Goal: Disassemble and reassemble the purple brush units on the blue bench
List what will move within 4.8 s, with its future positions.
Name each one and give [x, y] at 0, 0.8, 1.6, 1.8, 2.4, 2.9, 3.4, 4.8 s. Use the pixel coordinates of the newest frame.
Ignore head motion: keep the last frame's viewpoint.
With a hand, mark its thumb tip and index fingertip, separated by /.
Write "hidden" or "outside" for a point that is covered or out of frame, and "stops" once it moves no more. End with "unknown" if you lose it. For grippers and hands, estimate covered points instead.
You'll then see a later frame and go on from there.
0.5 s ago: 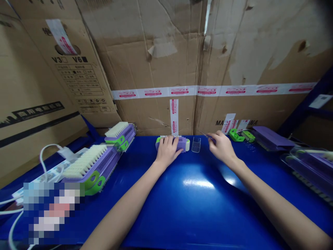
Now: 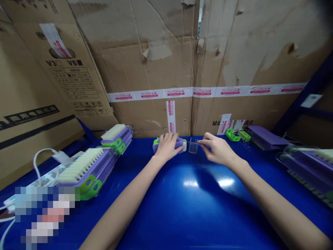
small screwdriver: [199, 143] [192, 145] [206, 142] [208, 144] [205, 145] hidden hidden [206, 148]
clear plastic cover: [193, 146] [193, 146] [193, 146] [193, 146] [193, 146] [192, 150] [193, 147] [258, 158]
small white and green roller: [185, 145] [185, 144] [184, 140] [186, 135] [194, 141] [193, 143] [193, 146] [259, 158]
left hand: [183, 146]/[178, 135] [185, 143]/[183, 139] [185, 140]/[182, 138] [186, 137]/[186, 134] [197, 142]/[194, 140] [196, 141]/[193, 140] [178, 148]/[175, 139] [178, 150]/[176, 139]
right hand: [202, 145]/[197, 142] [196, 152]/[192, 144] [209, 148]/[206, 144] [212, 150]/[210, 148] [206, 146]/[207, 144] [191, 154]/[195, 136] [195, 152]/[192, 139] [261, 162]/[264, 167]

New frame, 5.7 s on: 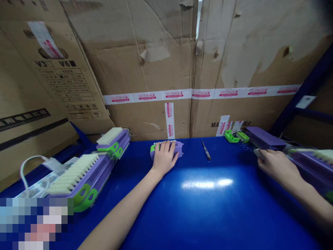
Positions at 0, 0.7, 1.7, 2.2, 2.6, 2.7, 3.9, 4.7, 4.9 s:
purple brush body with white bristles: [168, 149] [168, 149] [168, 149] [168, 149] [168, 149] [168, 149] [174, 150] [183, 146] [185, 148]
clear plastic cover: [259, 154] [256, 151] [251, 148] [252, 147] [252, 146] [251, 146] [254, 148] stops
small white and green roller: [258, 153] [255, 149] [250, 146] [252, 146] [251, 145] [251, 145] [254, 147] stops
green U-shaped end cap: [152, 149] [152, 149] [152, 149] [152, 149] [152, 148] [153, 149] [160, 146] [171, 146] [174, 151]
right hand: [260, 157]/[260, 159] [263, 158]/[259, 159] [257, 155]/[253, 146] [256, 156]/[252, 151] [253, 154]/[251, 150] [252, 153]/[250, 150] [183, 156]/[182, 142] [193, 152]/[192, 137] [191, 155]/[194, 135]

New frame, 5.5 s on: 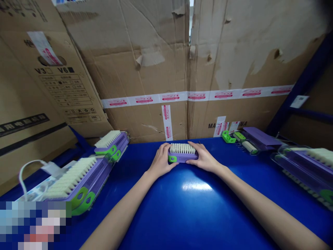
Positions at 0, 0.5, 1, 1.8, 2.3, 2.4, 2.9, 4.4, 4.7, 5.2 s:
purple brush body with white bristles: [183, 153] [181, 155] [182, 156] [185, 151] [185, 151] [185, 151] [189, 144] [186, 148] stops
green U-shaped end cap: [172, 158] hidden hidden [166, 153] [165, 155] [165, 154] [162, 151] stops
thin metal spring: hidden hidden hidden hidden hidden hidden hidden [177, 161] [177, 158] [177, 151]
left hand: [177, 163]/[173, 145] [177, 165]/[174, 146] [181, 168]/[175, 151] [170, 158]/[170, 151] [172, 158]/[172, 156] [171, 158]/[171, 156] [162, 148]/[159, 147] [174, 157]/[177, 153] [174, 159]/[182, 159] [172, 156]/[177, 151]
right hand: [187, 162]/[187, 141] [188, 162]/[184, 143] [189, 160]/[184, 143] [190, 159]/[189, 141] [190, 160]/[189, 141] [190, 159]/[189, 141] [192, 150]/[198, 136] [194, 144]/[193, 142] [195, 143]/[193, 143] [193, 147]/[190, 142]

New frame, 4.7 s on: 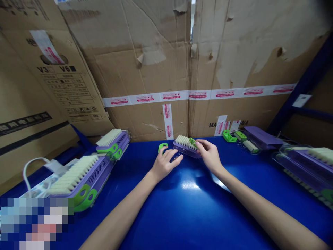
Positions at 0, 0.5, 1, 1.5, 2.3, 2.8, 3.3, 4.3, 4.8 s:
flat green plastic insert: [193, 142] [192, 142] [192, 142] [192, 142] [245, 138] [248, 143] [247, 142] [252, 146] [252, 146]
thin metal spring: [177, 157] [178, 149] [175, 148] [170, 147] [171, 149] [171, 148] [171, 148] [186, 151] [235, 136]
left hand: [175, 158]/[183, 157] [173, 154]/[178, 149] [171, 151]/[173, 145] [167, 147]/[168, 142] [171, 150]/[171, 145] [171, 150]/[171, 145] [171, 151]/[171, 145] [180, 160]/[183, 155] [179, 158]/[181, 150]
right hand: [196, 142]/[194, 142] [194, 145]/[191, 141] [193, 147]/[190, 141] [194, 146]/[191, 140] [246, 139]/[248, 138] [247, 144]/[254, 144] [246, 141]/[253, 145] [197, 151]/[191, 145] [231, 135]/[235, 131]

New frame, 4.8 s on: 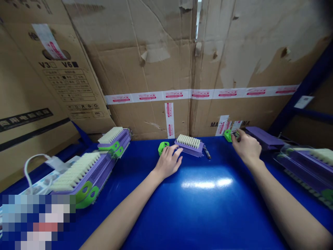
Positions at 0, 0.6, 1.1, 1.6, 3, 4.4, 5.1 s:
green U-shaped end cap: [163, 147] [163, 147] [163, 147] [164, 146] [208, 140] [235, 143] [239, 145]
left hand: [180, 157]/[183, 149] [180, 157]/[183, 149] [180, 156]/[183, 148] [166, 152]/[165, 148] [182, 159]/[185, 152] [180, 158]/[184, 150] [180, 157]/[183, 149]
right hand: [232, 135]/[236, 131] [240, 140]/[245, 138] [239, 139]/[244, 136] [228, 135]/[229, 132] [208, 143]/[211, 140] [237, 148]/[238, 146] [211, 141]/[213, 137]

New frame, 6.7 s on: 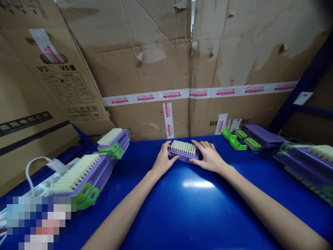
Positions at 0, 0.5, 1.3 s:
purple brush body with white bristles: [184, 151] [183, 149] [262, 124]
right hand: [190, 160]/[191, 141] [184, 157]/[183, 140] [252, 119]/[267, 114]

